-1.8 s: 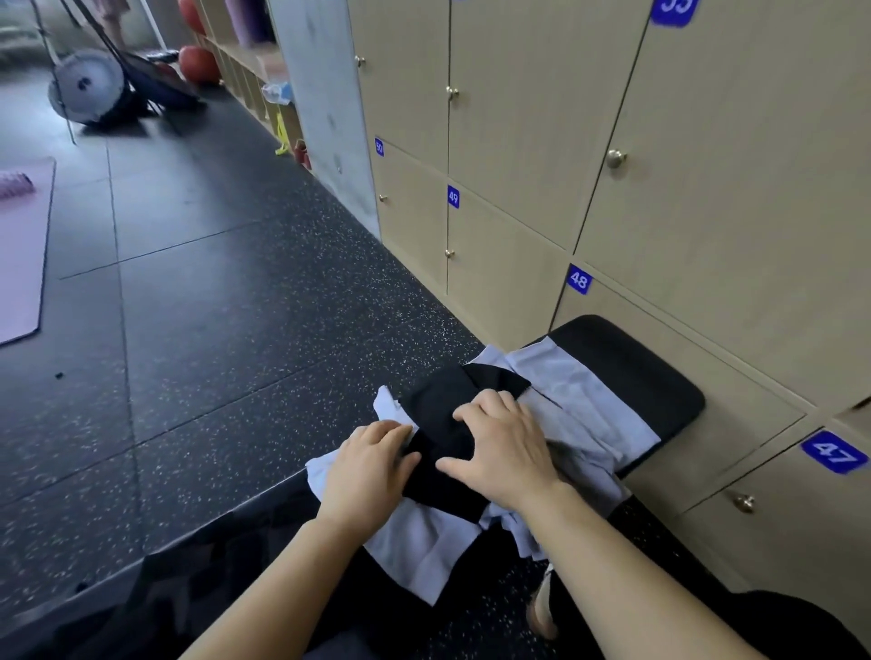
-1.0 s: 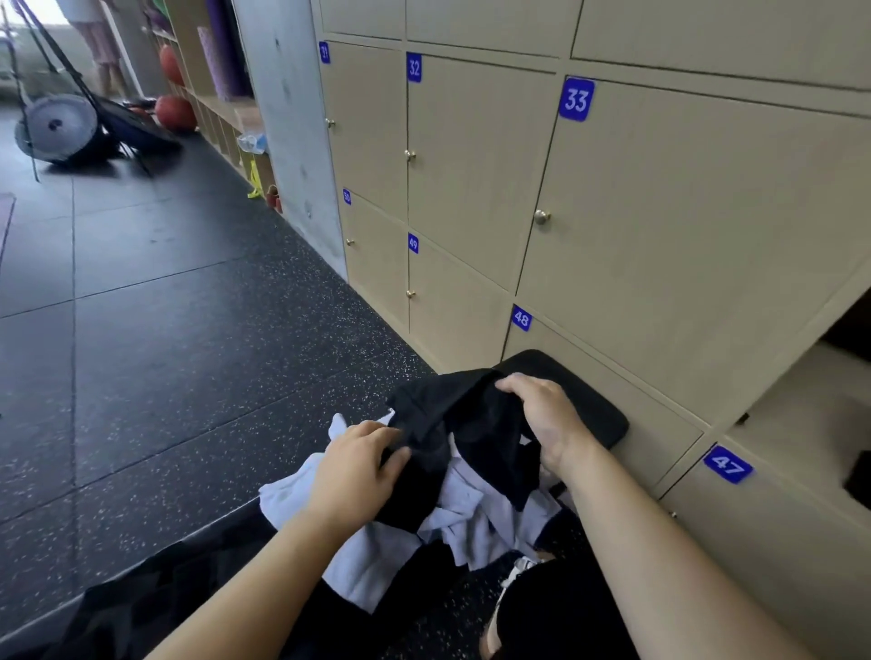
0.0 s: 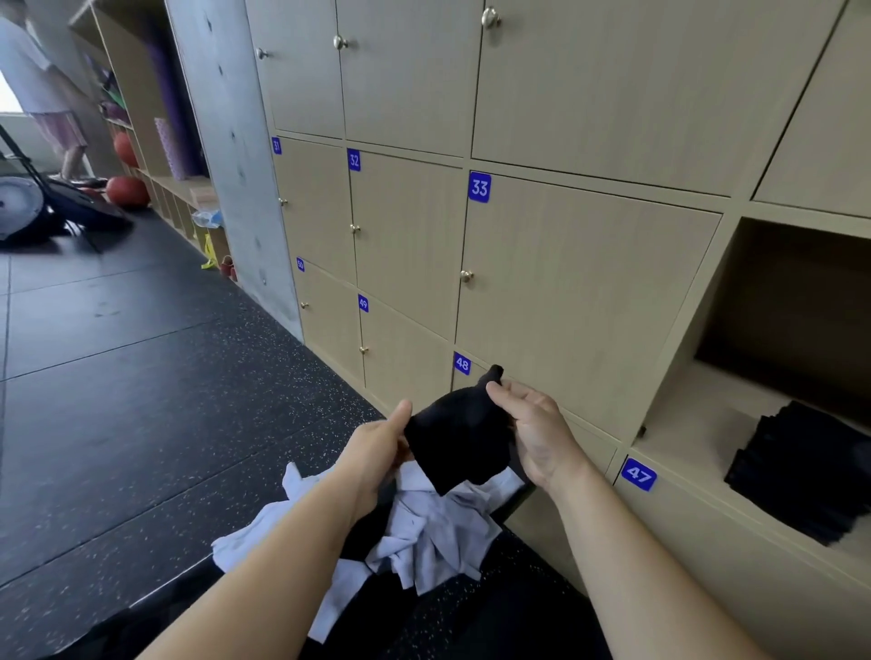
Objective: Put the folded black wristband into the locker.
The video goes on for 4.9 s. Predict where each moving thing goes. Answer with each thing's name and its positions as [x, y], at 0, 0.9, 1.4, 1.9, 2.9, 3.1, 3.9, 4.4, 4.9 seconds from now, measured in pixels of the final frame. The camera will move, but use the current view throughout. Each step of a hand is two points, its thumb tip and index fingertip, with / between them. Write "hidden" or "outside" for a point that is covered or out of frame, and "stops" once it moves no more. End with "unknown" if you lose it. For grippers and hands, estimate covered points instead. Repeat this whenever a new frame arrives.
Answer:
black wristband with grey ring: [460, 435] [452, 393] [453, 377] [453, 369] [540, 415] [582, 420] [716, 487] [747, 466] [733, 476]
left hand: [412, 403]/[423, 433] [417, 356]/[421, 360] [436, 347]/[430, 329] [431, 338]/[427, 316] [572, 379]/[553, 412] [627, 380]/[619, 409] [799, 437]/[809, 458] [831, 401]/[826, 406] [798, 407]/[792, 405]
right hand: [485, 388]/[476, 399] [514, 358]/[511, 373] [512, 334]/[513, 350] [499, 343]/[510, 353] [631, 405]/[632, 409] [673, 444]/[666, 437] outside outside outside

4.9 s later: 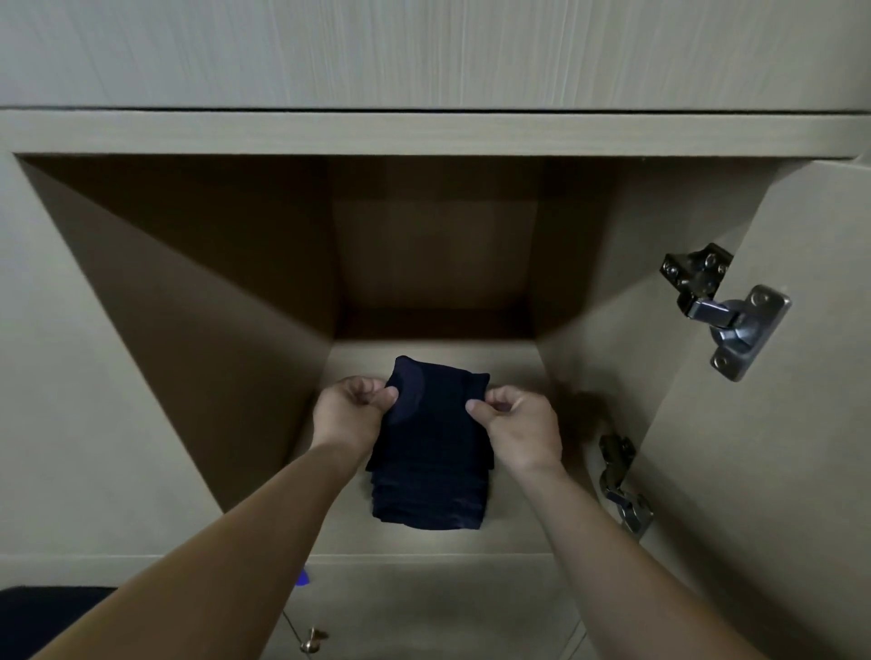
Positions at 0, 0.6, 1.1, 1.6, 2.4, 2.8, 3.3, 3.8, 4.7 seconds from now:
black wristband with grey ring: [433, 415] [437, 429] [441, 422] [438, 398] stops
left hand: [391, 392]/[389, 389] [421, 421]/[416, 379] [417, 417]/[403, 370] [189, 585]/[180, 480] unknown
right hand: [466, 401]/[474, 400] [444, 422]/[461, 384] [449, 406]/[459, 379] [334, 493]/[350, 424] unknown

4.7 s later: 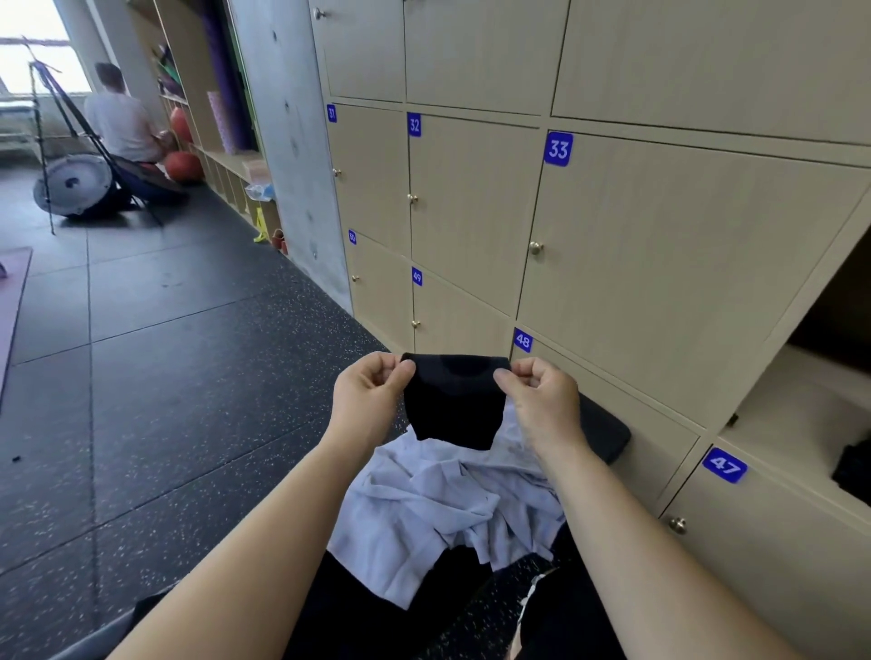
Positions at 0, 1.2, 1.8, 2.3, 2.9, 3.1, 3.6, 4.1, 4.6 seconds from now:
black wristband with grey ring: [455, 399] [440, 356] [449, 344] [468, 357] [588, 344] [670, 345] [813, 409] outside outside
left hand: [408, 363]/[407, 378] [418, 336]/[409, 305] [412, 304]/[426, 313] [458, 299]/[435, 315] [570, 276]/[550, 320] [628, 288]/[604, 340] [772, 361]/[753, 406] outside outside
right hand: [496, 370]/[499, 376] [476, 312]/[487, 317] [475, 306]/[499, 308] [491, 342]/[483, 331] [629, 342]/[627, 355] [727, 343]/[739, 374] outside outside outside

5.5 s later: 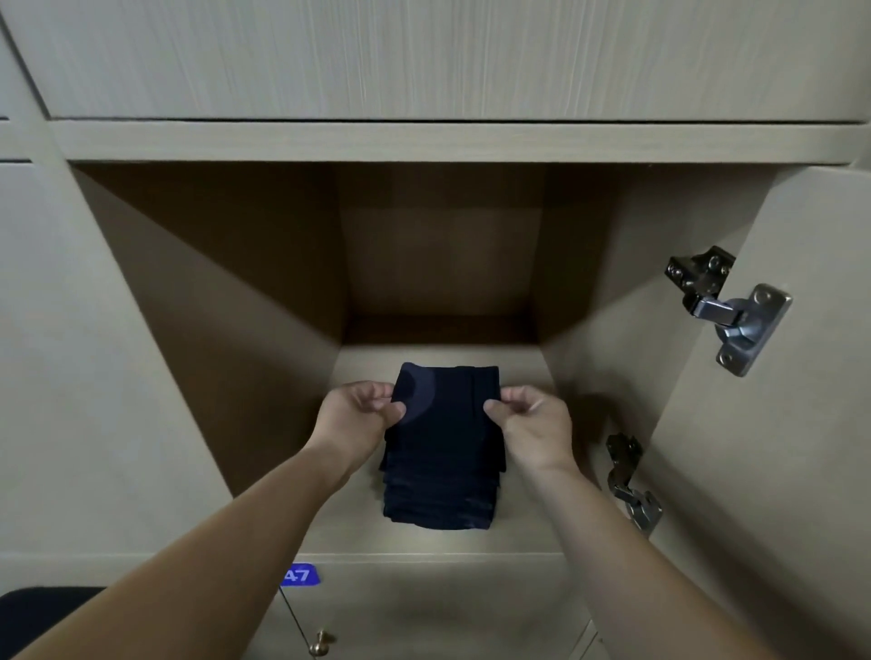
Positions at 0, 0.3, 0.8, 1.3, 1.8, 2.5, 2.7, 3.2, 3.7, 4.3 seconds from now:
black wristband with grey ring: [444, 416] [445, 419] [439, 434] [438, 425] [428, 426] [443, 417] [455, 403] [495, 360] [529, 351] [542, 348]
stack of folded black wristbands: [440, 497] [440, 497] [440, 497] [440, 497] [412, 484] [429, 483] [441, 465] [489, 412] [518, 404] [519, 396]
left hand: [399, 406]/[404, 391] [401, 393]/[397, 360] [432, 432]/[425, 391] [441, 423]/[420, 371] [441, 521]/[385, 419] [451, 514]/[386, 440] [464, 495]/[399, 423] [504, 438]/[447, 379] [517, 432]/[486, 368] [472, 444]/[447, 392]
right hand: [486, 401]/[492, 395] [489, 389]/[498, 364] [451, 431]/[465, 393] [460, 406]/[466, 378] [404, 488]/[424, 390] [442, 522]/[440, 426] [460, 484]/[448, 404] [504, 413]/[483, 346] [533, 410]/[520, 338] [523, 391]/[524, 345]

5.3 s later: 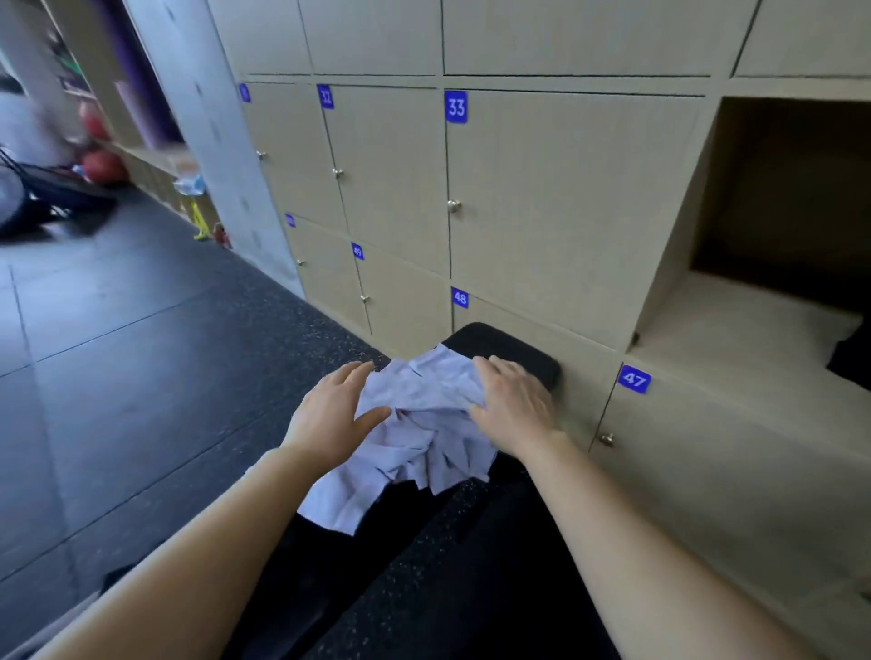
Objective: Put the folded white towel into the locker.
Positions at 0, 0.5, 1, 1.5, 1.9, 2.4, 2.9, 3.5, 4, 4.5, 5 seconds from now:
small pale lavender-white towel: [425, 392] [425, 392] [425, 392] [425, 392] [390, 408] [407, 412] [405, 406] [405, 333] [431, 239] [455, 203] [504, 239]
left hand: [389, 406]/[370, 361] [332, 430]/[319, 399] [366, 410]/[356, 388] [365, 420]/[366, 428] [369, 435]/[372, 440] [380, 415]/[383, 432] [382, 407]/[376, 429] [355, 305]/[359, 323] [364, 147]/[373, 212] [385, 90]/[390, 147] [503, 150]/[468, 191]
right hand: [475, 398]/[479, 361] [433, 405]/[430, 388] [415, 415]/[414, 399] [398, 406]/[406, 422] [406, 405]/[405, 411] [410, 377]/[416, 377] [417, 377]/[434, 377] [437, 285]/[438, 291] [463, 145]/[487, 166] [495, 116]/[524, 129] [533, 142]/[551, 144]

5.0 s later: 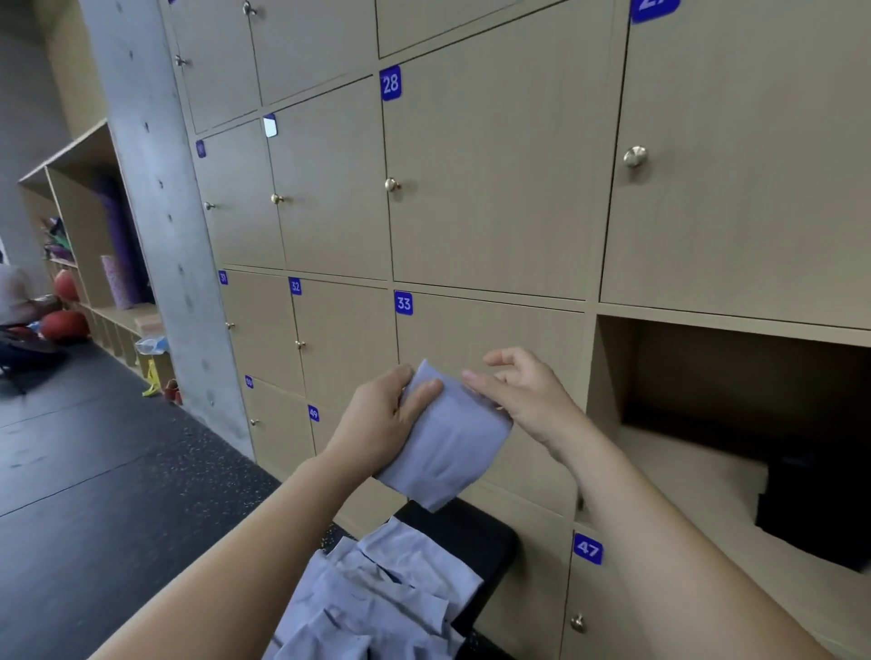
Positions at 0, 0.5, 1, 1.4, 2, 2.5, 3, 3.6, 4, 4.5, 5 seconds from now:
small pale lavender-white towel: [446, 438] [484, 443] [530, 486] [639, 546] [697, 547] [698, 553] [705, 544] stops
small pale lavender-white towel: hidden hidden hidden hidden hidden hidden hidden [375, 592] [375, 592] [354, 580] [404, 508]
left hand: [436, 378]/[411, 404] [471, 422]/[473, 427] [500, 440]/[489, 480] [611, 522]/[618, 536] [674, 536]/[673, 519] [668, 543]/[681, 536] [657, 528]/[651, 510] [343, 613]/[344, 596] [306, 629]/[297, 635] [302, 628]/[297, 641] [349, 515]/[356, 557]
right hand: [459, 373]/[476, 366] [521, 377]/[542, 417] [574, 437]/[595, 477] [690, 558]/[729, 586] [747, 550]/[747, 561] [738, 602]/[732, 576] [692, 547]/[698, 523] [461, 593]/[465, 595] [386, 601]/[393, 596] [379, 566]/[380, 576] [404, 458]/[402, 468]

